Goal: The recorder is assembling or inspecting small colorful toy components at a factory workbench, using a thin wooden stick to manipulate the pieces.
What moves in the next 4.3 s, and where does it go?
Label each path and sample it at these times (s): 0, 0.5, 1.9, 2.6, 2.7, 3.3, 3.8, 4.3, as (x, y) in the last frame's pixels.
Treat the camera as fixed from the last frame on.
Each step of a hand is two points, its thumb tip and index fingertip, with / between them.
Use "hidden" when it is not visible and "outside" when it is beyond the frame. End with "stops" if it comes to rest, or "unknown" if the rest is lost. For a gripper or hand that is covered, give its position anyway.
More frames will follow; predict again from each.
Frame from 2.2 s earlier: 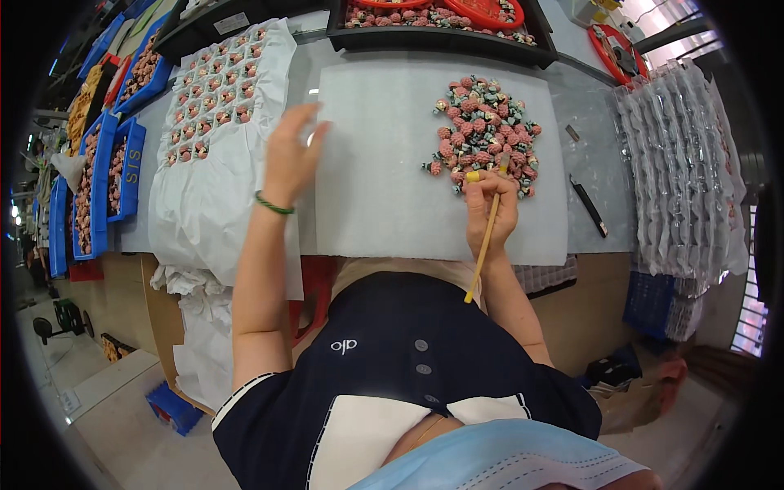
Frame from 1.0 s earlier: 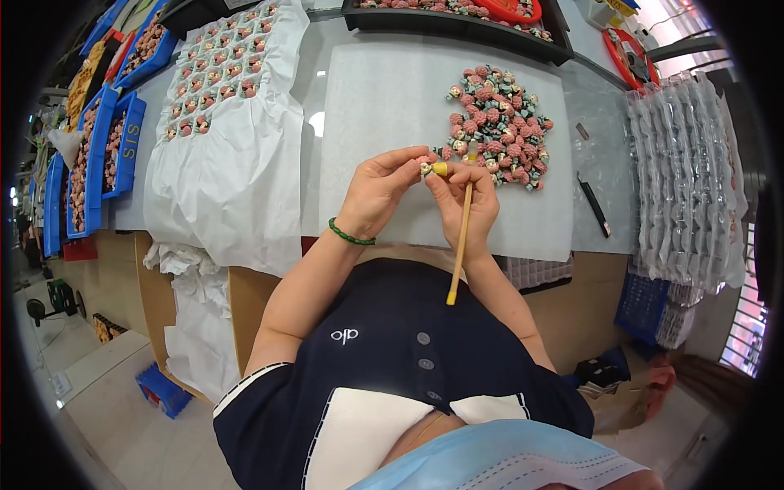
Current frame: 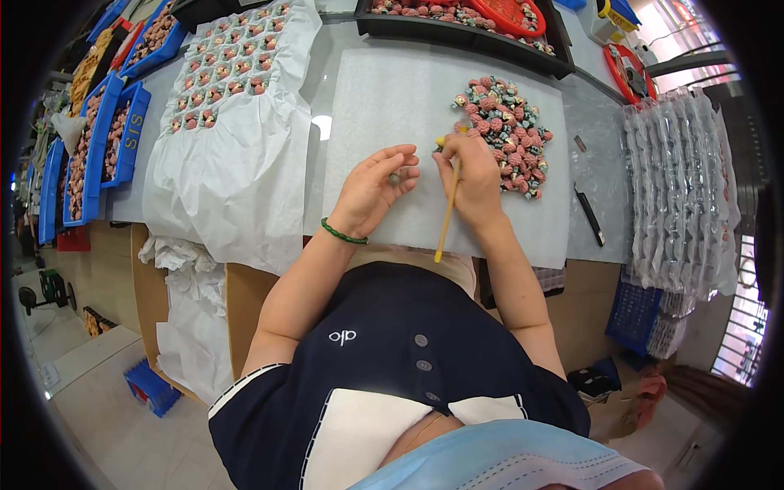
wooden brush with yellow ends: (451, 196) (463, 226) (522, 201) (534, 193) (530, 224) (591, 230) (498, 230) (472, 227)
black craft knife: (589, 216) (589, 216) (589, 216) (589, 216) (589, 216) (599, 209) (495, 201) (484, 202)
small pink-headed figurine: (394, 179) hidden hidden hidden hidden (445, 197) hidden hidden
small pink-headed figurine: (441, 148) (423, 166) (428, 177) (444, 181) (449, 177) (465, 174) (450, 176) (444, 180)
left hand: (399, 153)/(412, 147) (410, 160)/(422, 155) (421, 171)/(433, 164) (437, 178)/(446, 168) (440, 172)/(449, 165) (457, 175)/(460, 168) (442, 182)/(445, 170) (436, 185)/(440, 173)
right hand: (441, 161)/(444, 154) (435, 180)/(454, 181) (494, 167)/(476, 151) (492, 156)/(481, 160) (513, 169)/(500, 173) (601, 205)/(606, 197) (486, 191)/(488, 183) (457, 189)/(470, 188)

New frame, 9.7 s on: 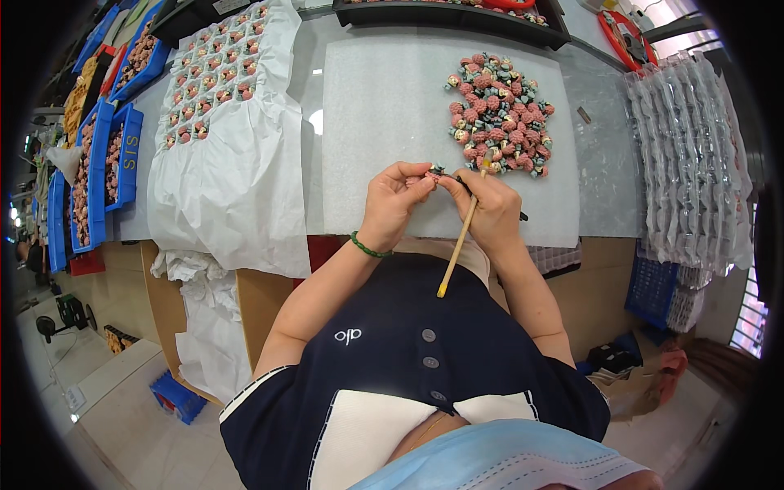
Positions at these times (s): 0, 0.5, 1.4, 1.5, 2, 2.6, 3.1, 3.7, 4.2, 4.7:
wooden brush with yellow ends: (467, 222) (468, 224) (468, 224) (469, 223) (468, 223) (468, 223) (467, 224) (592, 188) (561, 207) (487, 231)
black craft knife: (481, 194) (484, 194) (483, 193) (483, 193) (483, 193) (481, 194) (481, 194) (604, 168) (596, 177) (596, 177)
small pink-headed figurine: (434, 173) (437, 173) (435, 174) (435, 173) (434, 174) (434, 174) (434, 174) (467, 175) (443, 172) (432, 174)
left hand: (428, 181)/(430, 167) (430, 182)/(432, 168) (427, 182)/(429, 169) (428, 181)/(429, 169) (428, 182)/(429, 168) (429, 182)/(429, 169) (429, 182)/(429, 169) (453, 172)/(461, 164) (433, 170)/(443, 161) (425, 173)/(434, 164)
right hand: (446, 181)/(462, 183) (448, 182)/(464, 184) (446, 183)/(461, 183) (446, 183)/(462, 183) (446, 183)/(462, 183) (446, 182)/(462, 184) (446, 182)/(461, 184) (602, 163)/(611, 155) (522, 177)/(504, 164) (445, 194)/(448, 191)

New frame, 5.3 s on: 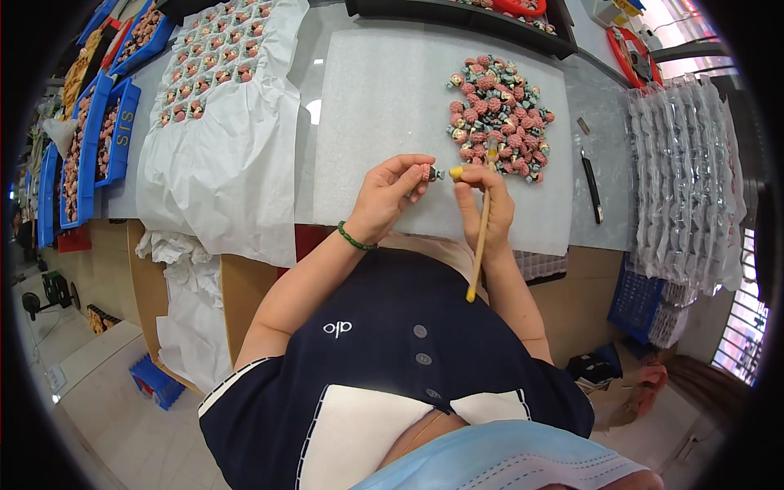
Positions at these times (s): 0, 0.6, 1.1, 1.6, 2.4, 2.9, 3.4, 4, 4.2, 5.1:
wooden brush with yellow ends: (484, 222) (463, 212) (416, 221) (442, 222) (463, 165) (463, 162) (448, 195) (456, 213) (455, 215) (450, 214)
small pink-headed figurine: (430, 173) (412, 166) (393, 177) (194, 89) (217, 104) stops
left hand: (420, 169)/(434, 162) (405, 175)/(409, 143) (356, 199)/(354, 154) (199, 103)/(184, 96) (311, 94)/(305, 79) (415, 142)/(424, 138) (407, 140)/(429, 145) (404, 144)/(421, 141) (403, 146)/(422, 141) (414, 154)/(427, 142)
right hand: (461, 184)/(463, 176) (418, 186)/(433, 175) (368, 181)/(378, 179) (401, 178)/(404, 177) (463, 141)/(467, 128) (465, 138)/(470, 131) (422, 166)/(443, 163) (435, 170)/(454, 175) (436, 172)/(454, 177) (428, 176)/(456, 181)

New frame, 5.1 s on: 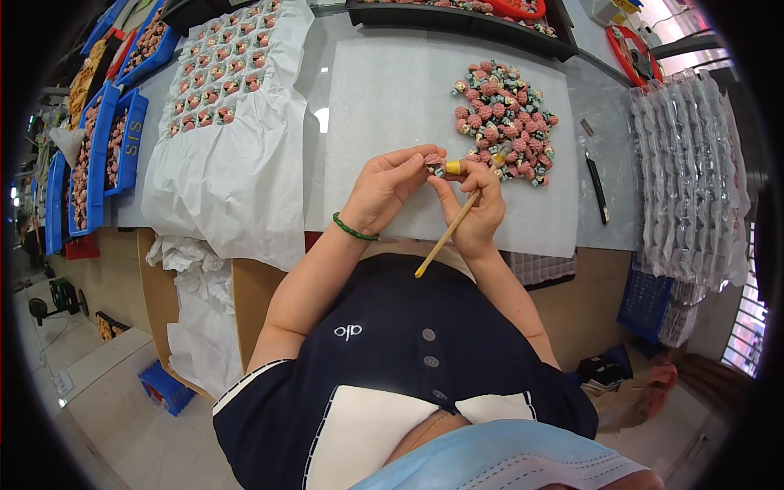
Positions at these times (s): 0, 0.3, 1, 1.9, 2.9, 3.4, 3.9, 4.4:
wooden brush with yellow ends: (458, 217) (456, 217) (526, 142) (497, 136) (533, 157) (556, 81) (573, 92) (484, 215)
small pink-headed figurine: hidden hidden hidden hidden (386, 128) (386, 128) (386, 128) (405, 155)
pile of pink figurines: (505, 122) (505, 122) (505, 122) (504, 120) (487, 118) (484, 123) (475, 119) (475, 119)
left hand: (422, 160)/(435, 149) (424, 162)/(434, 149) (428, 156)/(440, 149) (462, 195)/(452, 139) (473, 166)/(465, 103) (475, 45)/(461, 32) (431, 36)/(428, 38) (405, 149)/(405, 146)
right hand: (437, 181)/(464, 185) (434, 183)/(463, 187) (515, 118)/(535, 120) (489, 115)/(513, 98) (536, 130)/(548, 134) (546, 65)/(556, 68) (557, 60)/(552, 63) (458, 182)/(478, 183)

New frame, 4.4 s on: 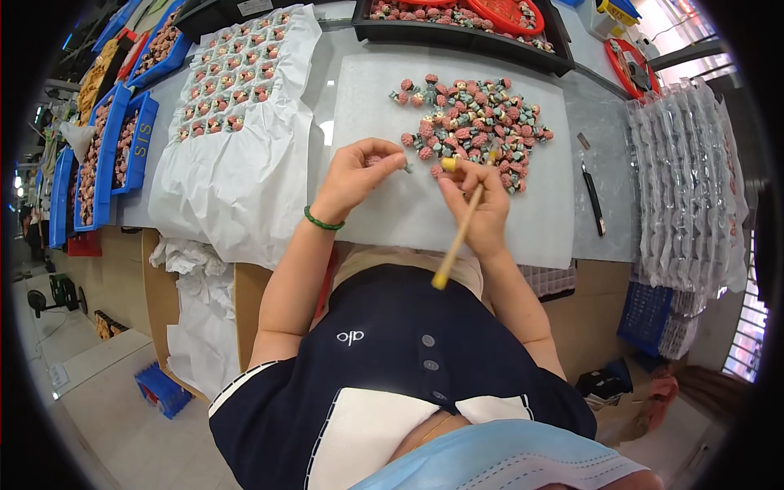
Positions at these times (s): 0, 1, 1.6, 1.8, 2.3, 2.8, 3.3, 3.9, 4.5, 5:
wooden brush with yellow ends: (469, 214) (426, 236) (430, 233) (434, 232) (394, 229) (403, 240) (420, 233) (420, 277) (443, 244) (504, 236)
small pink-headed figurine: (402, 163) (417, 190) (423, 189) (425, 192) (411, 190) hidden hidden hidden (259, 104) (259, 104)
left hand: (398, 155)/(398, 152) (395, 187)/(407, 180) (398, 191)/(407, 172) (393, 187)/(404, 161) (366, 214)/(367, 176) (221, 135)/(213, 123) (242, 130)/(211, 111) (200, 138)/(172, 123) (173, 146)/(150, 147) (323, 129)/(323, 109)
right hand: (445, 184)/(464, 185) (411, 210)/(430, 215) (414, 210)/(435, 212) (417, 206)/(437, 207) (373, 198)/(392, 200) (381, 204)/(399, 207) (393, 197)/(415, 201) (391, 231)/(415, 241) (419, 200)/(443, 210) (489, 193)/(495, 201)

